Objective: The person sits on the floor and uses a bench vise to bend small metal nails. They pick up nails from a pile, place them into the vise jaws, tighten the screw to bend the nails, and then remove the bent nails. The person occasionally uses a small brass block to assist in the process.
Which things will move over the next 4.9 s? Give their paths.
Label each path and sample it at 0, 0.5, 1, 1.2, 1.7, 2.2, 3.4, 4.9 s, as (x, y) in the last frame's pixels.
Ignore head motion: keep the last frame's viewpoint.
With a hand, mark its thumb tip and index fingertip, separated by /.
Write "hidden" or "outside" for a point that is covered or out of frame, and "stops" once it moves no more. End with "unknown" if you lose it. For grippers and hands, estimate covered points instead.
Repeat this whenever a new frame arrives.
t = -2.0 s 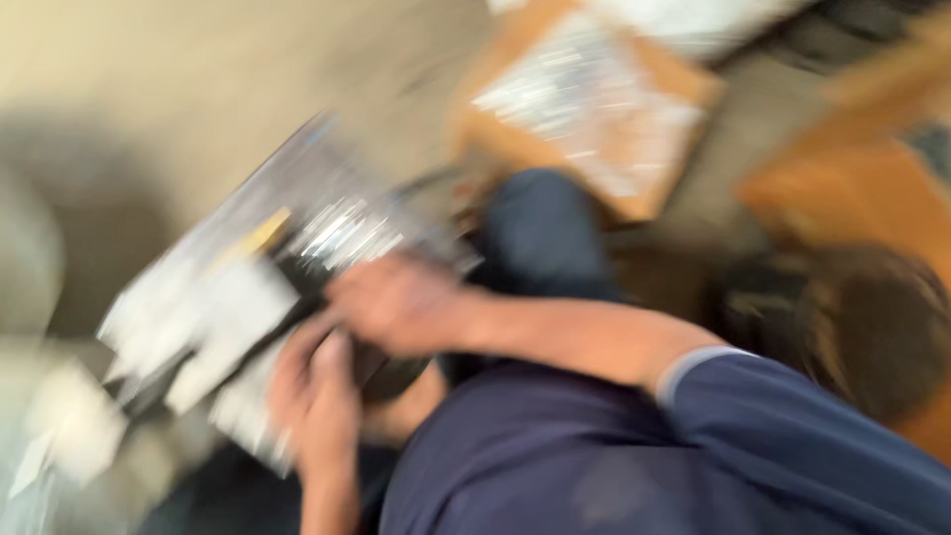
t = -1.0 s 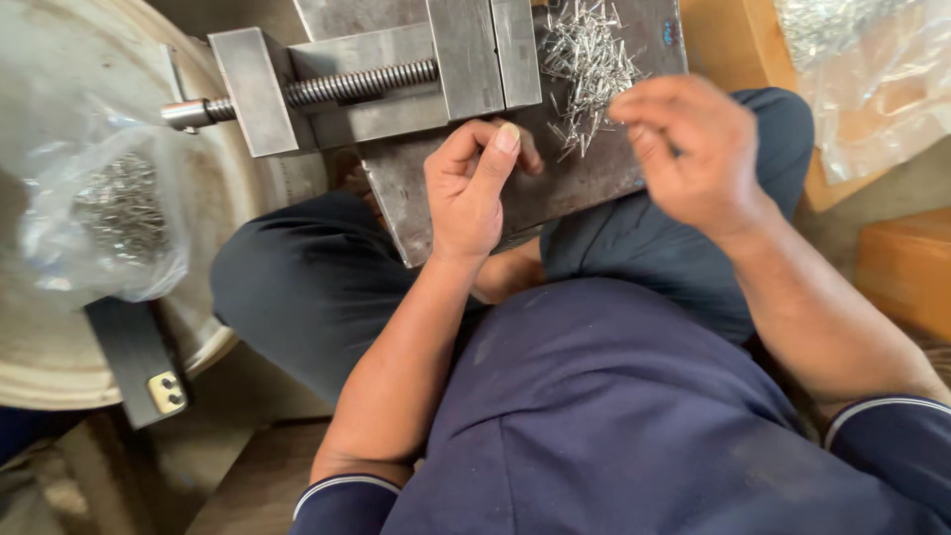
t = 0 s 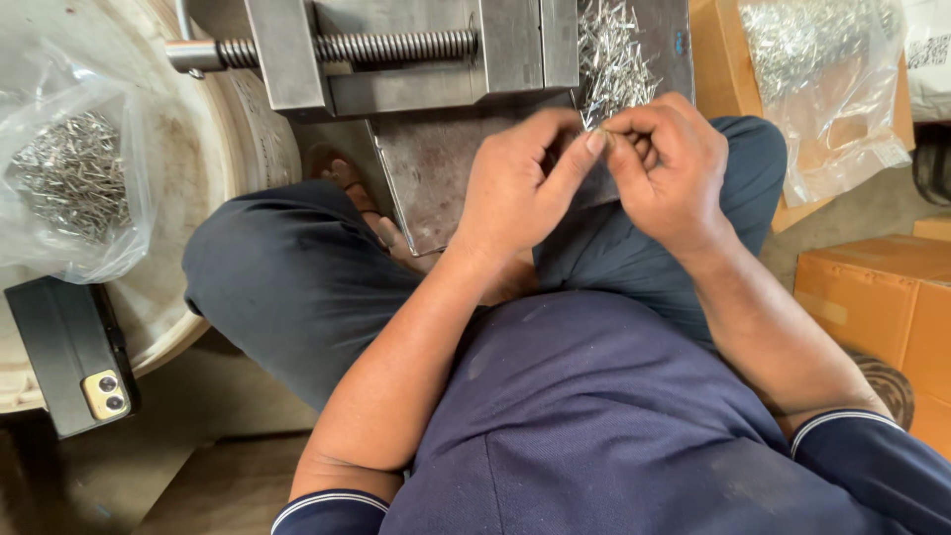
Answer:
small metal nail: (600, 131) (596, 142) (622, 116) (609, 107) (588, 140) (591, 141) (595, 145) (528, 19)
left hand: (590, 139)/(580, 135) (591, 152)/(593, 158) (78, 95)/(96, 72) (95, 43)/(124, 30) (135, 20)/outside (177, 78)/(133, 52) (170, 43)/(187, 5) (192, 48)/(182, 24)
right hand: (605, 133)/(616, 130) (604, 149)/(605, 134) (637, 110)/(641, 106) (626, 101)/(628, 97) (603, 141)/(603, 133) (606, 140)/(606, 134) (606, 152)/(608, 146) (550, 26)/(546, 7)

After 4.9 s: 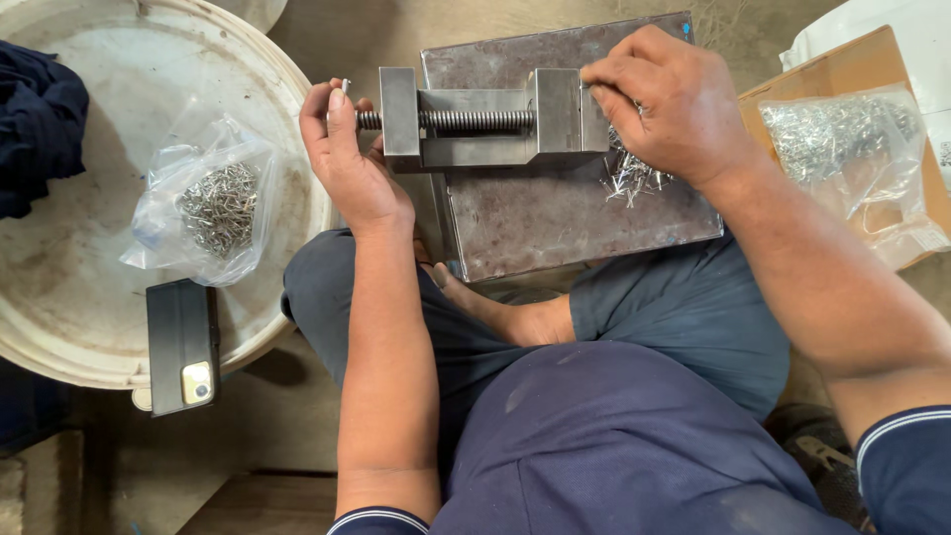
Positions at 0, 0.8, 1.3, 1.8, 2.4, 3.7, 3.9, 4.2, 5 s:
steel bench vise: (487, 119) (477, 108) (469, 104) (461, 106) (500, 104) stops
small metal nail: hidden (628, 174) (622, 172) (625, 166) (628, 165) (596, 63) (599, 60) (599, 60) hidden
small metal nail: hidden hidden hidden hidden hidden hidden hidden (603, 162) (600, 56)
left hand: (336, 99)/(330, 84) (320, 91)/(326, 81) (319, 108)/(331, 108) (310, 110)/(307, 114) (628, 181)/(638, 188) (604, 166)/(605, 184) (602, 165)/(603, 186) (599, 167)/(601, 189) (611, 182)/(610, 183)
right hand: (601, 92)/(599, 77) (636, 181)/(637, 169) (630, 173)/(637, 174) (634, 160)/(643, 159) (639, 164)/(645, 159) (609, 61)/(613, 55) (634, 60)/(628, 45) (620, 166)/(621, 155) (612, 52)/(618, 46)

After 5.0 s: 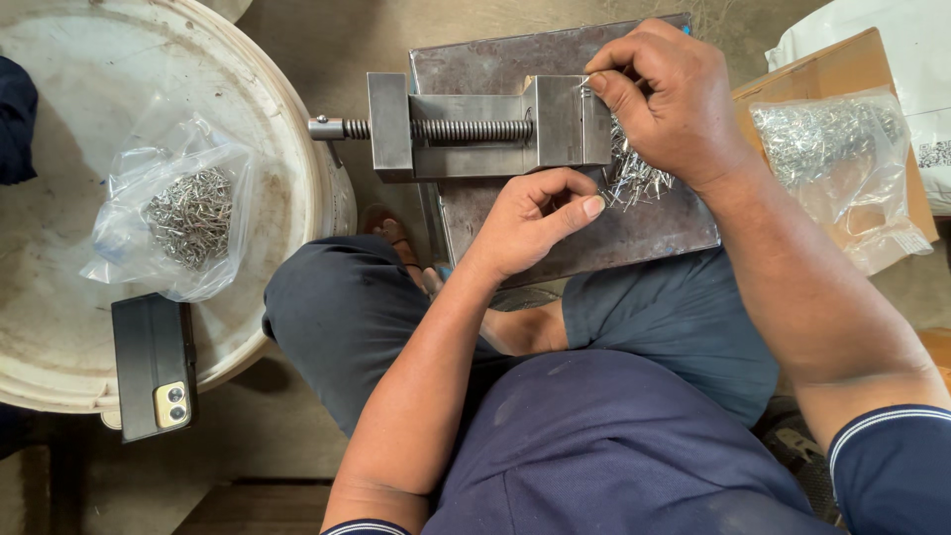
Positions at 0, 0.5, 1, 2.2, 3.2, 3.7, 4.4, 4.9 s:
small metal nail: hidden hidden (626, 206) (614, 151) hidden hidden hidden hidden
small metal nail: hidden hidden hidden hidden hidden (608, 208) (602, 194) (598, 116)
left hand: (597, 206)/(596, 206) (596, 202)/(595, 201) (592, 202)/(592, 206) (587, 188)/(591, 208) (599, 193)/(597, 195) (597, 201)/(593, 206) stops
right hand: (598, 80)/(603, 75) (617, 84)/(605, 73) (633, 211)/(636, 202) (618, 146)/(627, 141) (633, 121)/(632, 108) (617, 215)/(619, 204) (625, 193)/(618, 196) (612, 116)/(620, 111)

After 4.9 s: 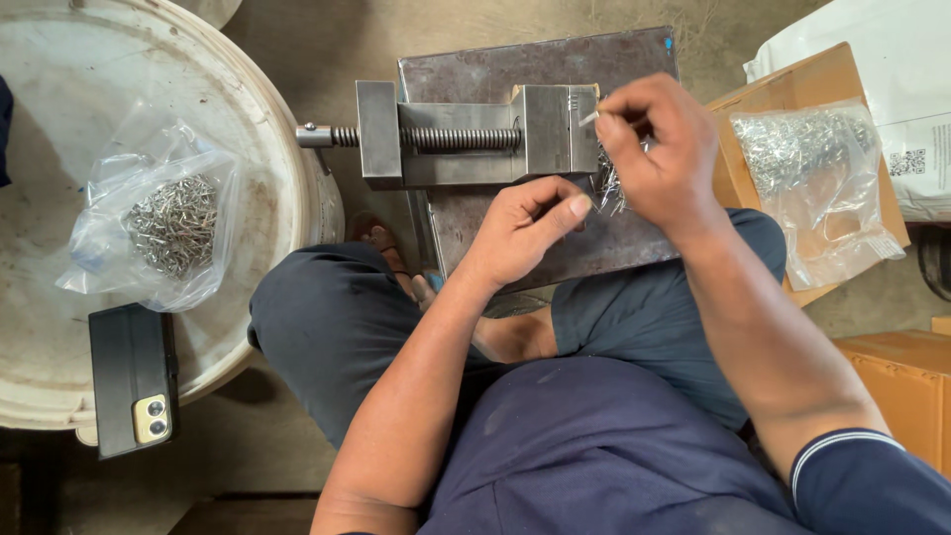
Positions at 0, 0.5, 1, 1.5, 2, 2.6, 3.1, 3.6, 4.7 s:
small metal nail: (588, 117) (574, 102) hidden hidden hidden hidden hidden hidden hidden
small metal nail: hidden hidden hidden hidden (596, 193) (589, 214) (576, 114) (573, 101) hidden
left hand: (582, 205)/(583, 217) (590, 211)/(584, 212) (582, 208)/(581, 210) (588, 210)/(585, 212) (598, 213)/(598, 217) (591, 224)/(569, 248) (587, 221)/(577, 241) stops
right hand: (602, 118)/(610, 114) (585, 99)/(590, 99) (617, 157)/(619, 150) (595, 200)/(604, 191) (599, 192)/(601, 189) (602, 215)/(596, 209) (587, 107)/(594, 108) (584, 96)/(591, 92) (603, 168)/(601, 156)

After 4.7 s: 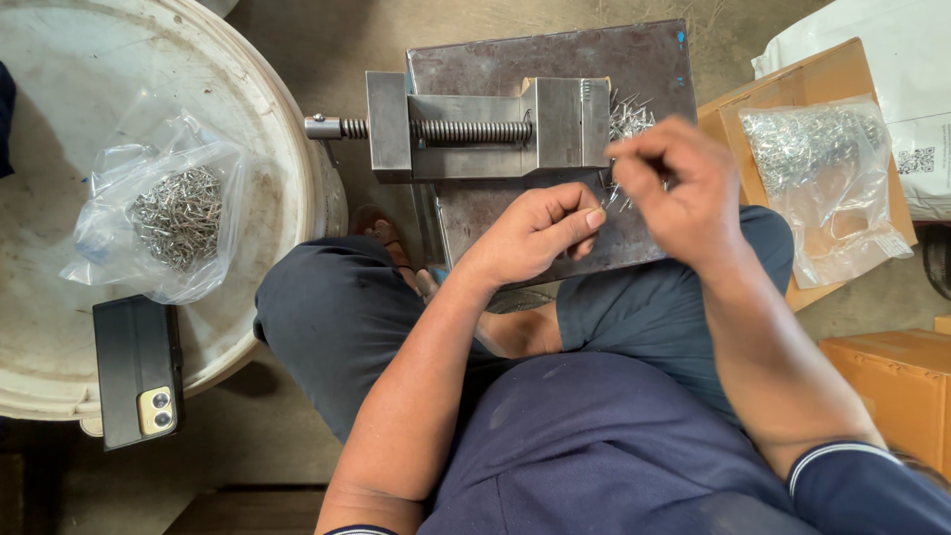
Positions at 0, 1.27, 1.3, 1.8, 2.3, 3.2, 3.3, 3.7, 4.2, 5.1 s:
small metal nail: hidden hidden hidden hidden (632, 201) (605, 205) (605, 206) (601, 204) (590, 109) (586, 110)
left hand: (600, 216)/(590, 236) (600, 211)/(599, 221) (600, 211)/(599, 221) (602, 209)/(598, 218) (597, 212)/(597, 218) (605, 219)/(603, 219) (608, 216)/(606, 223) (598, 215)/(594, 234) (610, 220)/(606, 216) (610, 226)/(605, 219)
right hand: (618, 163)/(615, 151) (598, 99)/(612, 99) (598, 99)/(612, 99) (604, 109)/(604, 101) (640, 206)/(640, 190) (619, 203)/(627, 199) (619, 202)/(623, 198) (617, 205)/(615, 199) (617, 99)/(623, 99) (602, 108)/(605, 105)

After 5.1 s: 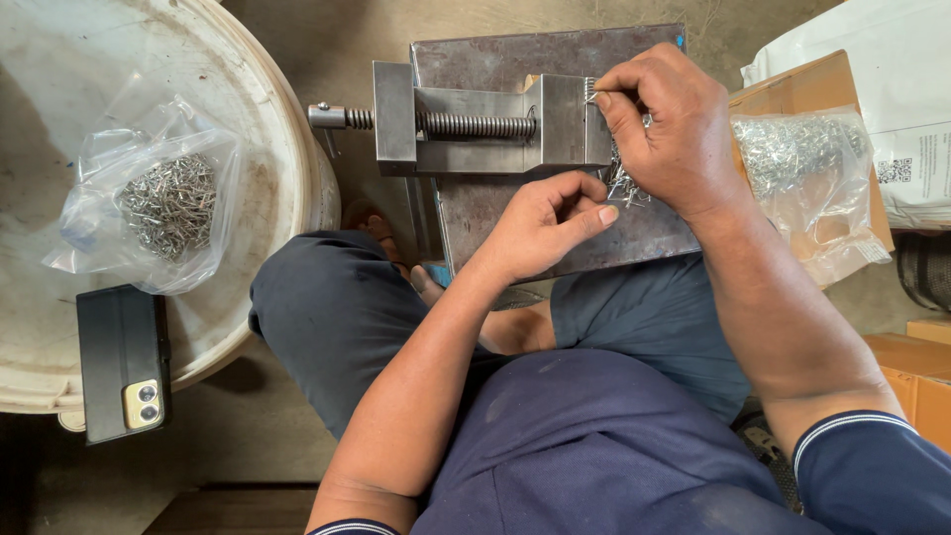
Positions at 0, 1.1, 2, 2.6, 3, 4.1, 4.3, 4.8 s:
steel bench vise: (489, 123) (489, 123) (504, 103) (502, 109) (477, 109) (458, 108) stops
small metal nail: hidden (647, 153) (620, 179) (618, 183) (624, 184) (585, 192) stops
left hand: (611, 217)/(605, 210) (211, 71)/(202, 60) (289, 104)/(266, 76) (298, 103)/(282, 73) (241, 58)/(236, 54) (263, 83)/(294, 106) (269, 82)/(301, 111) (270, 83)/(296, 119)
right hand: (608, 96)/(611, 93) (648, 155)/(653, 147) (621, 191)/(624, 175) (617, 191)/(623, 175) (624, 187)/(629, 176) (589, 196)/(593, 189) stops

